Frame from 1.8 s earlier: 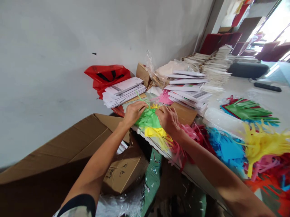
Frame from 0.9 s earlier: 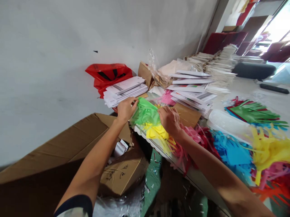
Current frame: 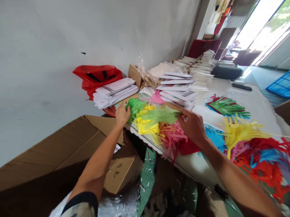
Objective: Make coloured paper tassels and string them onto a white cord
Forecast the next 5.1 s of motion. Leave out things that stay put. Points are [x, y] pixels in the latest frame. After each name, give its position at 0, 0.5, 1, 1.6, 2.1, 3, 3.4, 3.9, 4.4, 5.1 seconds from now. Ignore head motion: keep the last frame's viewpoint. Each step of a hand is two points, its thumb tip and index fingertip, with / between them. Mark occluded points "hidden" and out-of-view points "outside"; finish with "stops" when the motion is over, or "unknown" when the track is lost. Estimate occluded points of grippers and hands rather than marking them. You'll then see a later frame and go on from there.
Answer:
light green fringed tissue sheet: [162, 115] [197, 139] outside [225, 179] [218, 174] [214, 173] [216, 173] [221, 174] [218, 173] [225, 177]
left hand: [129, 107]/[128, 101] [202, 145]/[202, 139] outside [224, 190]/[227, 168] [222, 196]/[224, 193] [201, 164]/[197, 165] [207, 166]/[208, 159] [228, 203]/[232, 187] [210, 187]/[215, 181] [226, 184]/[227, 182]
right hand: [179, 115]/[176, 115] [210, 142]/[205, 128] outside/[273, 216] [231, 175]/[226, 159] [235, 205]/[226, 188] [229, 177]/[233, 182] [229, 176]/[233, 181] outside/[289, 185] [237, 196]/[230, 183] [241, 191]/[232, 187]

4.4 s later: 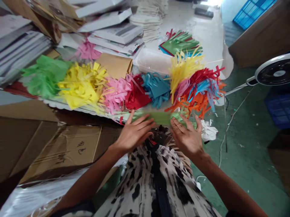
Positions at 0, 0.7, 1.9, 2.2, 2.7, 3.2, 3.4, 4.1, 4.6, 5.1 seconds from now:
light green fringed tissue sheet: [159, 119] [166, 119] [160, 122] [161, 122] [159, 122] [156, 122] [159, 122] [163, 121] [160, 119] [159, 120]
left hand: [151, 132]/[156, 126] [164, 125]/[167, 122] [150, 121]/[146, 122] [149, 120]/[145, 122] [149, 120]/[148, 117] [132, 124]/[140, 126] [140, 126]/[147, 126] [159, 124]/[160, 124] [151, 117]/[146, 118] [143, 122]/[150, 122]
right hand: [172, 129]/[168, 122] [175, 125]/[170, 124] [173, 123]/[174, 125] [173, 122]/[175, 127] [173, 121]/[175, 121] [180, 131]/[174, 127] [179, 129]/[174, 128] [171, 123]/[169, 124] [173, 121]/[174, 122] [175, 126]/[170, 123]

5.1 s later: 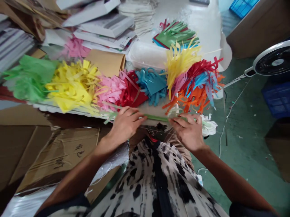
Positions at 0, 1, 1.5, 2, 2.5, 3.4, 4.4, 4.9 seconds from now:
light green fringed tissue sheet: [157, 118] [162, 118] [160, 117] [160, 116] [161, 117] [150, 136] [146, 108] [144, 121]
left hand: [140, 121]/[147, 120] [160, 118]/[156, 116] [151, 114]/[147, 113] [152, 117]/[157, 118] [150, 121]/[155, 116] [159, 133]/[158, 129] [127, 72]/[124, 71] [151, 97]/[149, 98]
right hand: [174, 123]/[168, 121] [168, 118]/[167, 118] [170, 117]/[170, 117] [170, 120]/[165, 119] [173, 124]/[167, 120] [164, 121]/[158, 122] [147, 118]/[148, 123] [150, 90]/[149, 87]

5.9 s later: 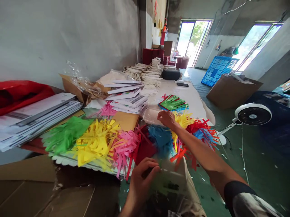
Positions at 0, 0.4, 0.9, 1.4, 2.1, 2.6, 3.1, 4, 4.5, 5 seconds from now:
light green fringed tissue sheet: [163, 178] [159, 195] [177, 208] [182, 210] [179, 205] [173, 200] [181, 119] [182, 126] stops
bunch of green fringed tissue sheets: [66, 134] [66, 134] [66, 134] [66, 134] [66, 134] [66, 134] [70, 134] outside stops
light green fringed tissue sheet: hidden hidden hidden hidden hidden hidden hidden [37, 111] [6, 76] [63, 116]
left hand: [159, 168]/[160, 172] [158, 173]/[158, 180] [180, 181]/[178, 187] [183, 180]/[181, 184] [186, 183]/[182, 181] [177, 184]/[174, 185] [64, 139]/[65, 135] outside outside [35, 103]/[49, 110]
right hand: [159, 118]/[159, 118] [161, 141]/[161, 142] [183, 169]/[179, 169] [183, 175]/[179, 173] [184, 184]/[184, 181] [188, 161]/[186, 159] [179, 133]/[177, 130] [172, 155]/[167, 151] [171, 170]/[163, 167] [125, 155]/[130, 126]

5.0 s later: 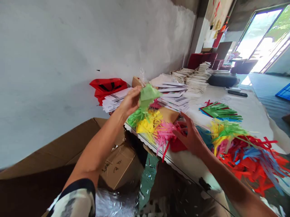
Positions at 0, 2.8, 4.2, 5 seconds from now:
light green fringed tissue sheet: [148, 96] [186, 178] [217, 192] [201, 163]
right hand: [173, 131]/[180, 113] [194, 177]/[195, 185] [222, 173]/[226, 177] [209, 182]/[203, 181]

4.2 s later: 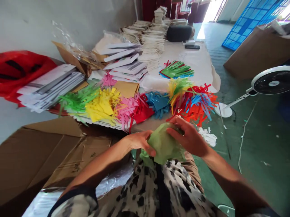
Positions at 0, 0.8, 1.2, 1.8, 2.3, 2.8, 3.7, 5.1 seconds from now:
light green fringed tissue sheet: [164, 145] [159, 125] [157, 128] [156, 127] [158, 129] [158, 127] [158, 128] [162, 129]
left hand: [153, 155]/[161, 151] [133, 127]/[136, 107] [149, 138]/[153, 137] [151, 131]/[149, 132] [152, 134]/[149, 130] [151, 136]/[153, 130] [151, 130]/[147, 135] [155, 141]/[164, 137]
right hand: [167, 129]/[171, 130] [165, 137]/[161, 138] [166, 139]/[163, 139] [162, 130]/[164, 132] [166, 132]/[167, 133] [168, 134]/[164, 133] [166, 130]/[168, 133] [185, 134]/[181, 127]

